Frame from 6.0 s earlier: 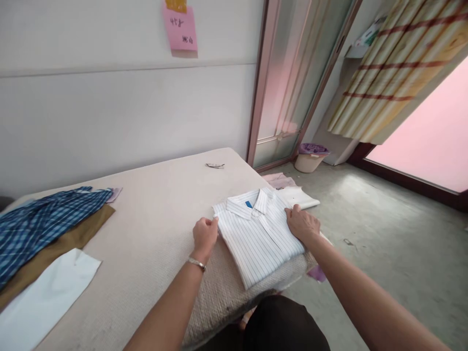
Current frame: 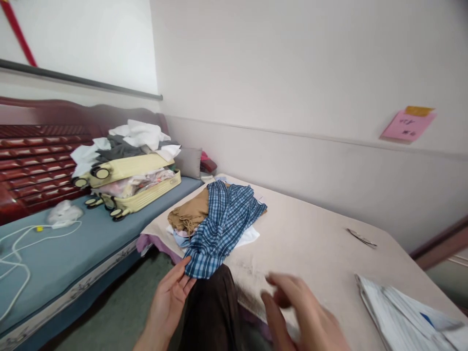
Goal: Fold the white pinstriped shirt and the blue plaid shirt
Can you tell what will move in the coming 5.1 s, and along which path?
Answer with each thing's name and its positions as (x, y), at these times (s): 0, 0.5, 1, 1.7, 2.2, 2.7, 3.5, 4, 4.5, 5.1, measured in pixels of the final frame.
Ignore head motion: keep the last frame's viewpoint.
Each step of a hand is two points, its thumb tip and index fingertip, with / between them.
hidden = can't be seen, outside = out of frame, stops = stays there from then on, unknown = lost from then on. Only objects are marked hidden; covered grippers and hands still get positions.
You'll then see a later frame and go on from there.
blue plaid shirt: (223, 222) (222, 218) (272, 255) (318, 300) (314, 290) (314, 301) (314, 311) (311, 280) (303, 278) (306, 277)
left hand: (184, 270)/(187, 258) (179, 270)/(182, 259) (243, 310)/(248, 284) (258, 286)/(271, 290) (260, 263)/(257, 269) (258, 289)/(265, 297) (265, 292)/(260, 296) (270, 258)/(270, 259) (278, 261)/(278, 268) (279, 257)/(280, 258)
right hand: (263, 287)/(259, 266) (223, 245)/(210, 231) (346, 295)/(332, 275) outside outside outside outside outside outside outside

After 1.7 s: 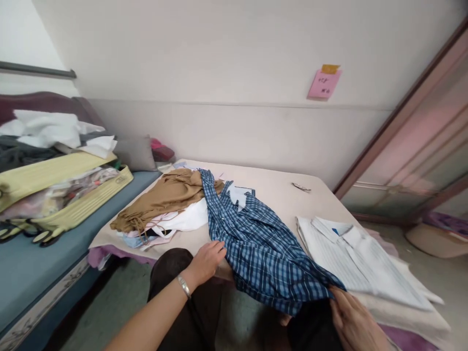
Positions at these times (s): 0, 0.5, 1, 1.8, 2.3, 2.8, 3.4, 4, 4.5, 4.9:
blue plaid shirt: (263, 249) (260, 242) (260, 251) (259, 258) (257, 235) stops
left hand: (215, 256)/(228, 255) (216, 236)/(215, 242) (215, 258)/(220, 263) (218, 260)/(216, 264) (225, 228)/(226, 229) (234, 229)/(236, 234) (235, 225)/(236, 225) (233, 229)/(230, 232) (217, 236)/(216, 235) (209, 228)/(209, 229)
right hand: (331, 300)/(323, 292) (335, 297)/(328, 290) (332, 295)/(327, 291) (334, 294)/(329, 289) (330, 290)/(331, 298) (329, 287)/(331, 296) (328, 285)/(331, 295) (334, 285)/(336, 297) (333, 280)/(331, 289) (331, 263)/(334, 273)

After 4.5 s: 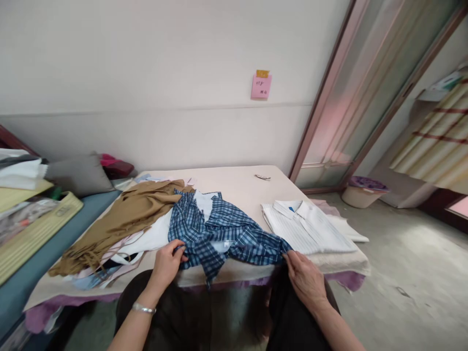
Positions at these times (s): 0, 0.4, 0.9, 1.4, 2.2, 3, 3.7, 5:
blue plaid shirt: (223, 232) (219, 234) (202, 196) (191, 230) (219, 128) (223, 201) (221, 199) (221, 203)
left hand: (186, 246)/(186, 246) (174, 241)/(176, 242) outside/(32, 110) outside/(25, 73) (151, 117)/(159, 116) (189, 225)/(195, 223) (199, 227)/(205, 229) (211, 238)/(203, 237)
right hand: (288, 254)/(289, 262) (284, 240)/(287, 248) (348, 78)/(350, 100) outside/(389, 22) (311, 94)/(302, 92) (268, 218)/(265, 219) (248, 228)/(239, 228) (245, 231)/(250, 233)

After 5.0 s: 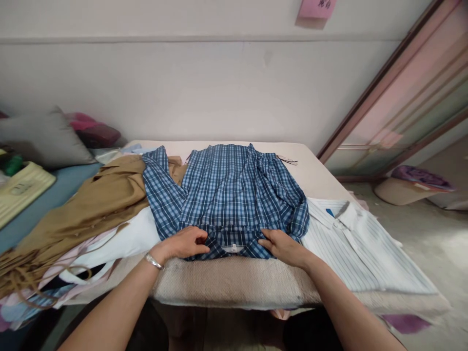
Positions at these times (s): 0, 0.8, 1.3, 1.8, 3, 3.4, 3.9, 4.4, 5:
blue plaid shirt: (228, 195) (229, 203) (229, 212) (228, 204) (228, 201) (229, 201) stops
left hand: (209, 248)/(198, 246) (189, 179)/(188, 181) (188, 160)/(184, 160) (200, 168)/(194, 164) (199, 167)/(192, 162) stops
right hand: (260, 239)/(268, 245) (251, 262)/(262, 253) unknown

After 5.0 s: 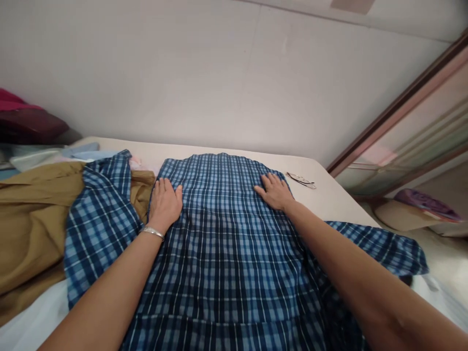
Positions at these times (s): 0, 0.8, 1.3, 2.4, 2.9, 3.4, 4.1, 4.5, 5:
blue plaid shirt: (223, 249) (224, 262) (223, 271) (218, 256) (221, 246) (238, 243) (242, 243) (243, 247) (227, 255)
left hand: (180, 187)/(167, 179) (178, 187)/(171, 180) (99, 323)/(103, 304) outside/(115, 311) outside/(136, 305) outside/(176, 300) outside outside outside
right hand: (257, 187)/(264, 178) (224, 314)/(227, 261) (227, 334)/(232, 281) (163, 187)/(170, 187) (171, 170)/(176, 173) (196, 184)/(203, 175) (204, 177)/(206, 177) (195, 190)/(201, 183) (97, 187)/(98, 186)

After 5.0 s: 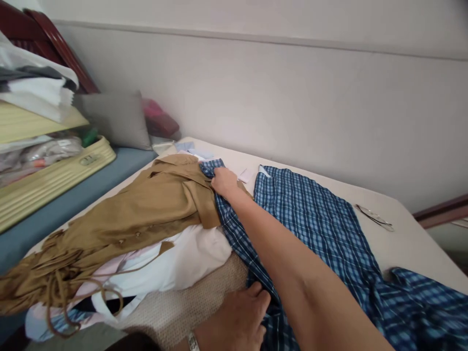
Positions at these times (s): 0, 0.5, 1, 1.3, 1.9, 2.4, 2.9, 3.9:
blue plaid shirt: (314, 249) (322, 285) (326, 287) (325, 286) (331, 298) (333, 296) (336, 301) (314, 262)
left hand: (261, 333)/(269, 311) (254, 331)/(274, 321) (248, 334)/(253, 325) (245, 341)/(246, 329) (237, 329)/(244, 329) (245, 350)/(238, 348) (239, 339)/(242, 340) (258, 339)/(260, 334)
right hand: (213, 175)/(212, 174) (402, 284)/(367, 279) (377, 286)/(378, 284) (348, 284)/(346, 297) outside outside (300, 310)/(293, 286) (277, 186)/(281, 187)

